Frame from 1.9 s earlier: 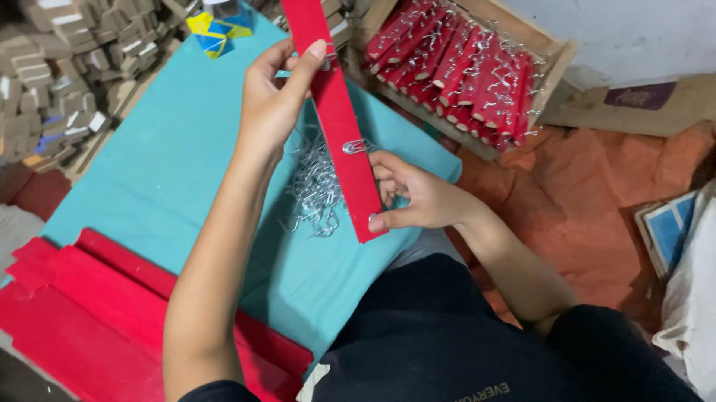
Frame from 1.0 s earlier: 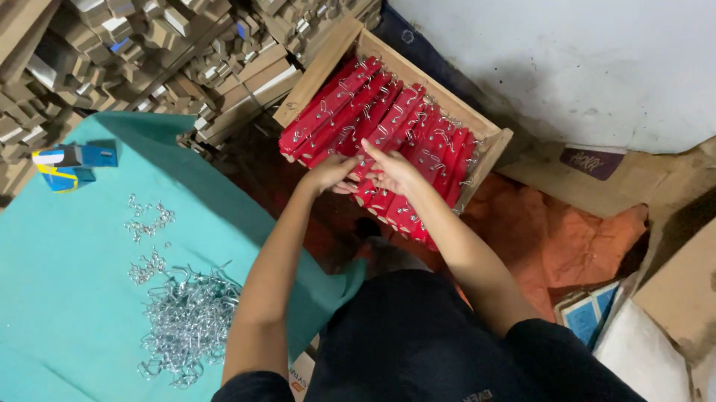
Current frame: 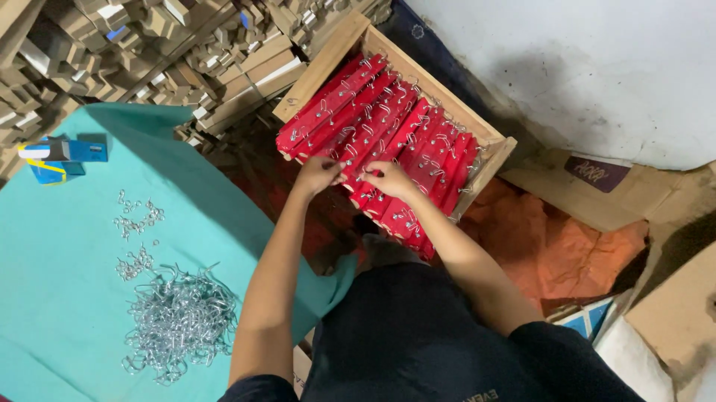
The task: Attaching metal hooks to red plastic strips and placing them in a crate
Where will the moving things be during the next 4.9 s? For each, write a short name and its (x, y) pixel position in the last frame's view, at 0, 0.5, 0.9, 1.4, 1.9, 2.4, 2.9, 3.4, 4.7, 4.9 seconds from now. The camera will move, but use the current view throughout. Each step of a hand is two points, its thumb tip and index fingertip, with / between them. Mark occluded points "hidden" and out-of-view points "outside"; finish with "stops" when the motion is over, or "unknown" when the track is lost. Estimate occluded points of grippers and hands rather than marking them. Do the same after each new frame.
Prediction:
plain red strip: outside outside outside outside outside outside outside outside (37, 380) (38, 382)
left hand: (342, 164)/(342, 164) (343, 171)/(335, 167) (343, 168)/(334, 164) (209, 285)/(203, 252) outside outside outside outside outside outside
right hand: (360, 178)/(364, 171) (363, 178)/(365, 174) (363, 165)/(369, 156) (248, 240)/(239, 234) outside outside outside outside (105, 235)/(99, 222) (126, 217)/(123, 207)

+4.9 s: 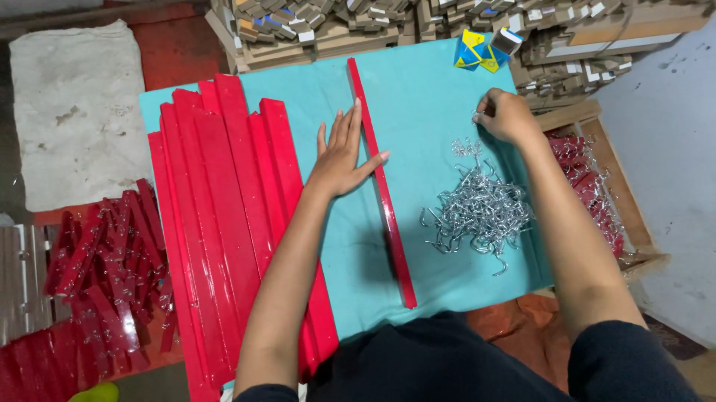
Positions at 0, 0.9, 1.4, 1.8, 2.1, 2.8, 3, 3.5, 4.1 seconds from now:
small metal screw eye: hidden (475, 113) (406, 99) (360, 94) (362, 96) (361, 96) (361, 95) (359, 100) (354, 102)
right hand: (477, 119)/(479, 112) (485, 115)/(478, 112) (414, 96)/(408, 94) (375, 89)/(356, 89) (367, 93)/(362, 93) (371, 89)/(366, 97) (367, 87)/(369, 95) (366, 97)/(360, 97) (353, 106)/(358, 92)

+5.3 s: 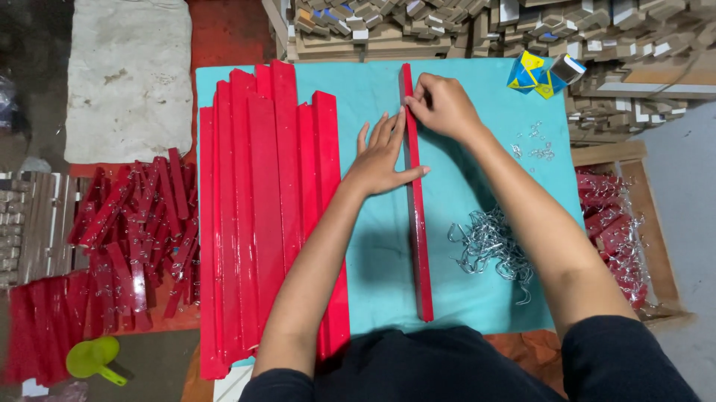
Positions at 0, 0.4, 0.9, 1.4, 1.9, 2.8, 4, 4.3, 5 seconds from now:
left hand: (428, 168)/(403, 111) (429, 168)/(403, 110) (429, 167)/(403, 109) (428, 168)/(404, 110) (429, 172)/(405, 112) (428, 168)/(403, 111) (428, 168)/(403, 112) (429, 169)/(404, 114) (416, 159)/(399, 111)
right hand: (408, 99)/(419, 102) (419, 100)/(413, 99) (409, 107)/(406, 93) (405, 106)/(422, 102) (412, 108)/(414, 96) (413, 103)/(412, 100) (410, 102)/(420, 102) (411, 99)/(423, 108) (519, 147)/(520, 144)

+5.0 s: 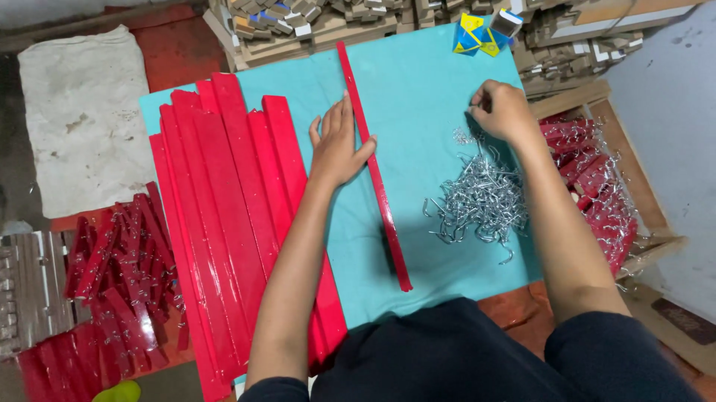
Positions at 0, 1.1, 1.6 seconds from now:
left hand: (375, 141)/(348, 97) (394, 216)/(358, 121) (394, 219)/(357, 129)
right hand: (474, 109)/(475, 105) (404, 224)/(401, 220) (402, 235)/(402, 235)

